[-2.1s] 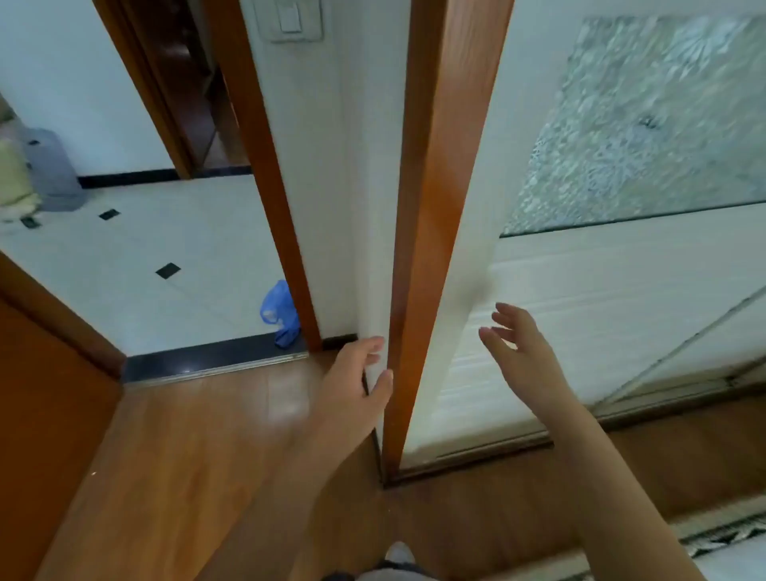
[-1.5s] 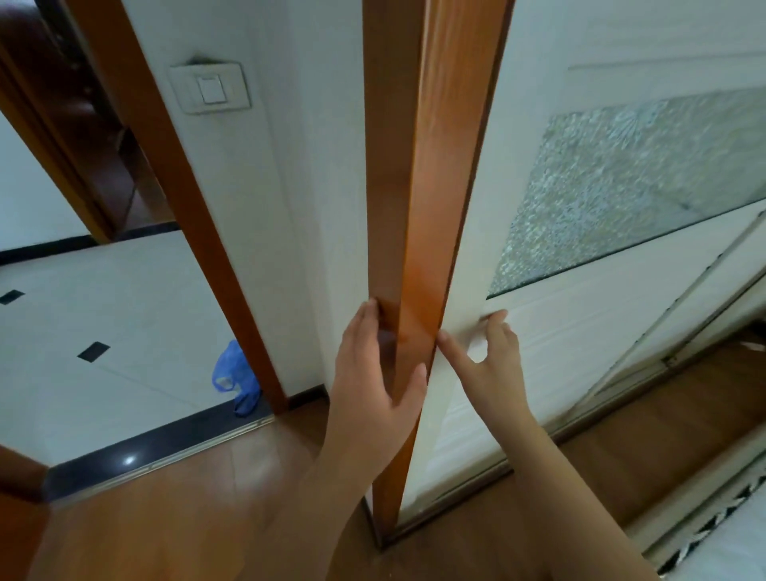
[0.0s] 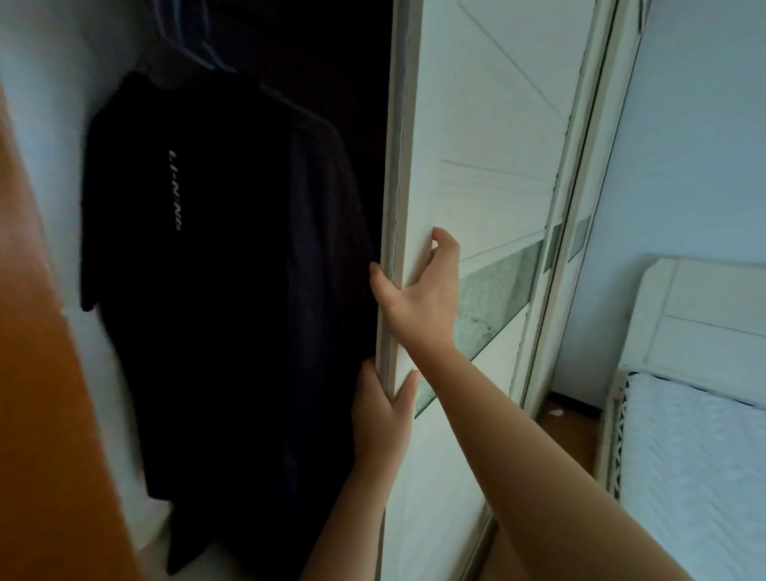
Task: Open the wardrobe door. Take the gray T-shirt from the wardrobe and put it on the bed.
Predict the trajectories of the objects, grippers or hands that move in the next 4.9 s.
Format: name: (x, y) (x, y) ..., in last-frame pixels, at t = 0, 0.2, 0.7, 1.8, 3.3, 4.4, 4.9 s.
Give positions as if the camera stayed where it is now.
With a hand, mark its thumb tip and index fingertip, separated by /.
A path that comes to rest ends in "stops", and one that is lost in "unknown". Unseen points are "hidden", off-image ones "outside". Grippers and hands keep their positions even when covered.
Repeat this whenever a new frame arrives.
white sliding wardrobe door: (493, 305) (508, 289) (543, 260) (561, 244) (554, 259) stops
gray T-shirt on blue hanger: (329, 252) (329, 252) (329, 252) (329, 252) (329, 252) (333, 255) (363, 275)
left hand: (419, 369)/(387, 353) (447, 347)/(413, 343) (507, 301)/(468, 309) (529, 277)/(503, 287) (338, 182)/(293, 135) (267, 183)/(261, 145) (312, 232)/(285, 195)
right hand: (374, 262)/(432, 225) (408, 253)/(458, 221) (467, 238)/(503, 213) (504, 226)/(530, 211) (354, 139)/(350, 131) (330, 105)/(333, 139) (433, 139)/(422, 152)

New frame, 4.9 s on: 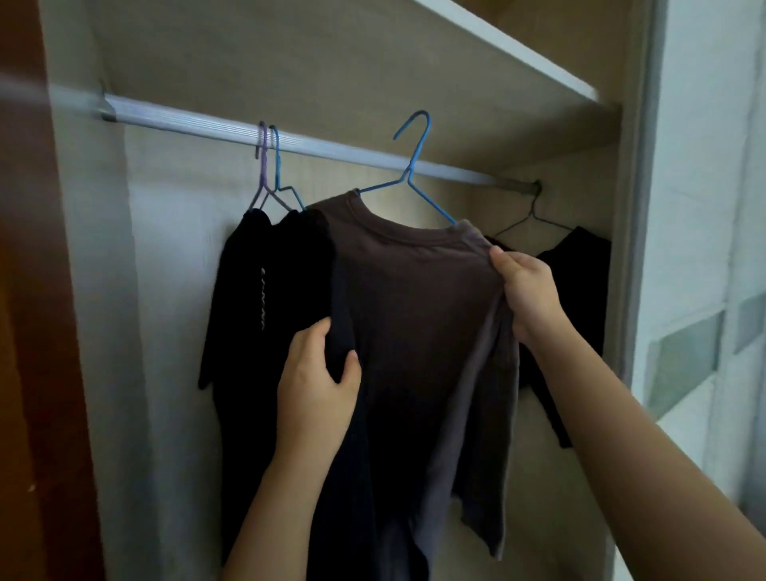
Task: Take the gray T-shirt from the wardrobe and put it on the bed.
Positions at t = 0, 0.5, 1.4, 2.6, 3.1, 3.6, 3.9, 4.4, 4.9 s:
gray T-shirt on blue hanger: (419, 383) outside outside hidden hidden hidden hidden hidden hidden
left hand: (352, 349)/(332, 313) (489, 506)/(474, 465) outside unknown
right hand: (488, 246)/(475, 260) outside unknown

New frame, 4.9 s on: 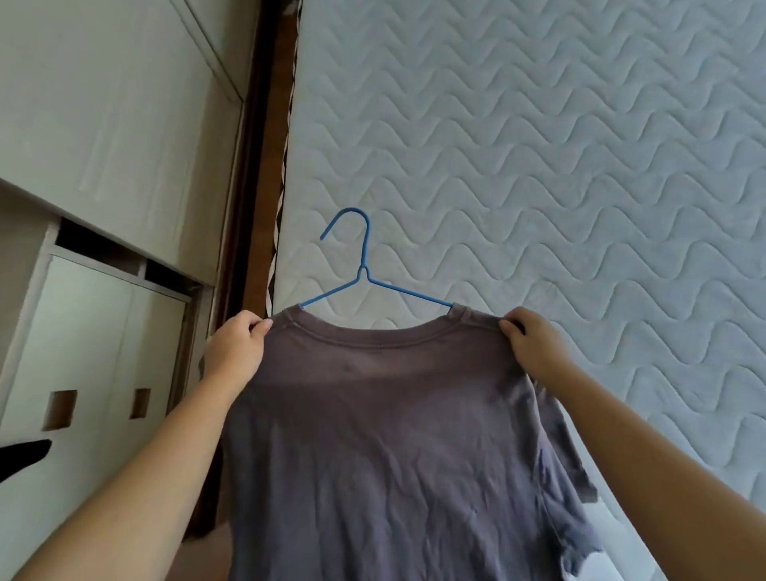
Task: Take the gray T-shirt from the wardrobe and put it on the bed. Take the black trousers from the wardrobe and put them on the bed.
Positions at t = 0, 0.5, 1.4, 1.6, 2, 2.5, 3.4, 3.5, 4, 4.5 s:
gray T-shirt on blue hanger: (389, 467) (386, 422) (397, 473) stops
left hand: (265, 315)/(261, 322) (291, 301)/(287, 305) (276, 486)/(278, 483) outside outside outside unknown
right hand: (505, 319)/(500, 324) (469, 299)/(472, 303) (530, 477)/(525, 452) outside/(556, 577) outside outside unknown

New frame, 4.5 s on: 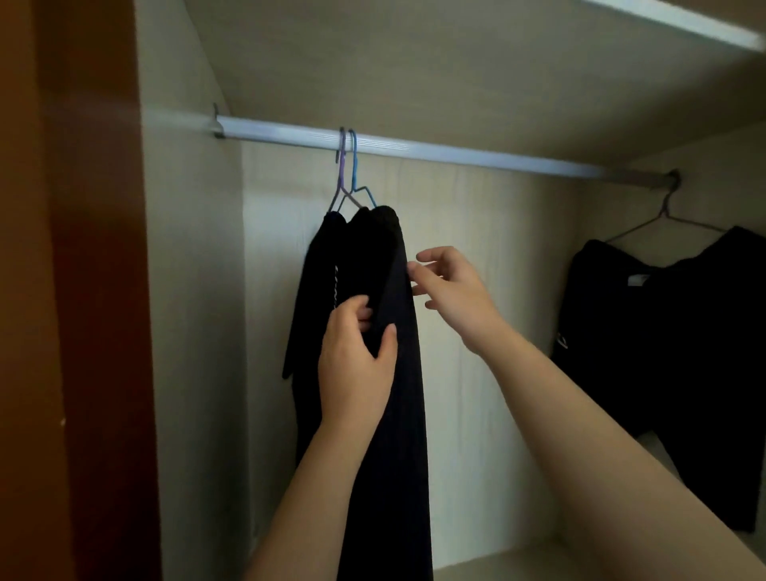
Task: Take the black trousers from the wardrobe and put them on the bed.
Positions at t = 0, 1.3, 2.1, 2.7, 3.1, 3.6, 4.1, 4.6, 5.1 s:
black trousers on blue hanger: (401, 443) (412, 356) outside outside hidden hidden hidden hidden hidden
black Li-Ning T-shirt on purple hanger: (317, 383) (358, 369) outside stops
left hand: (391, 322)/(369, 292) (341, 325)/(347, 317) (434, 406)/(411, 362) (507, 571)/(482, 475) outside unknown
right hand: (408, 259)/(413, 256) (428, 197)/(425, 219) outside/(740, 414) unknown

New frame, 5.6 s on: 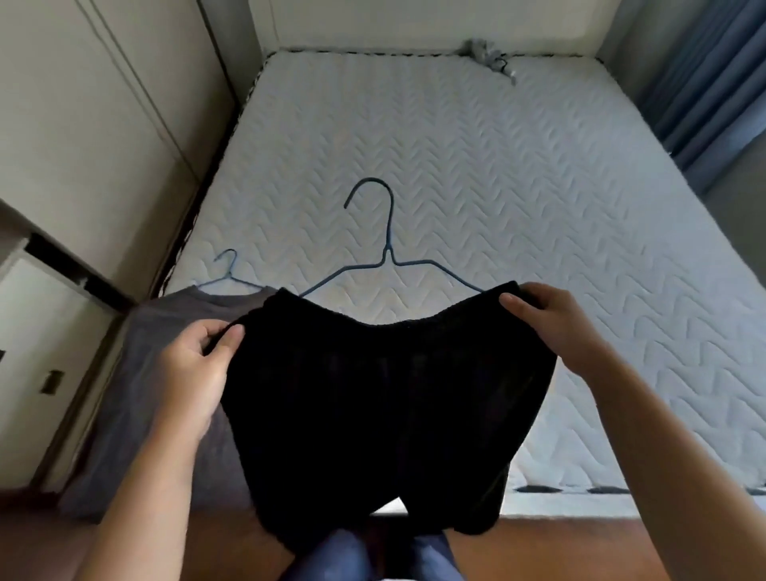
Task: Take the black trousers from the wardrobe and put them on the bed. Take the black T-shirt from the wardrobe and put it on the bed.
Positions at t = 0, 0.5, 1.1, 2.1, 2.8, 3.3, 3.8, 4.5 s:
black trousers on blue hanger: (383, 425) (378, 359) (379, 353) (375, 369) stops
left hand: (236, 324)/(240, 329) (284, 230)/(286, 236) (314, 266)/(311, 272) (295, 326)/(289, 325) (236, 536)/(243, 530) outside outside outside
right hand: (497, 293)/(498, 302) (443, 227)/(441, 229) (420, 265)/(419, 262) (453, 334)/(459, 332) (450, 443)/(446, 445) outside outside outside

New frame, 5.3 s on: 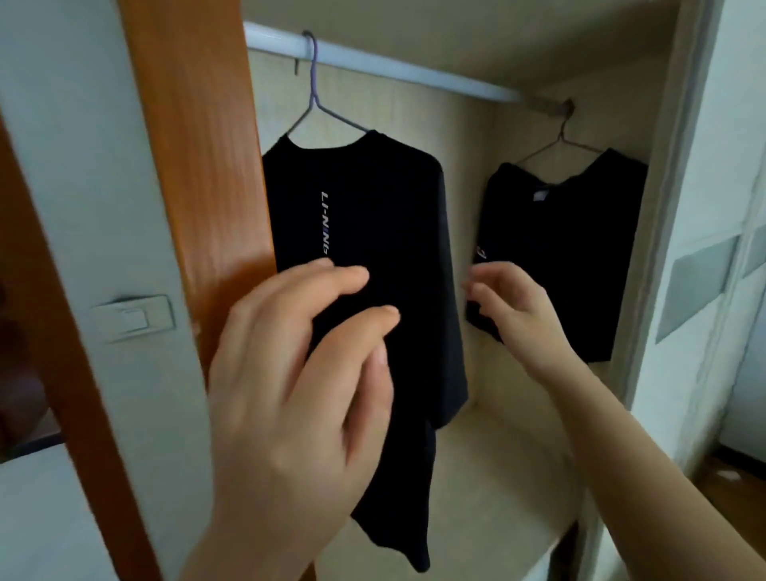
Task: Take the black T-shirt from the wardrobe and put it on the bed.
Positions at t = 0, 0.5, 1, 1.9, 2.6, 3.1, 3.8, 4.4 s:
black Li-Ning T-shirt on purple hanger: (389, 294) (389, 294) (344, 315) (455, 339) outside outside hidden hidden
right hand: (472, 284)/(466, 273) (412, 149)/(417, 130) (373, 154)/(380, 172) (483, 235)/(470, 260) unknown

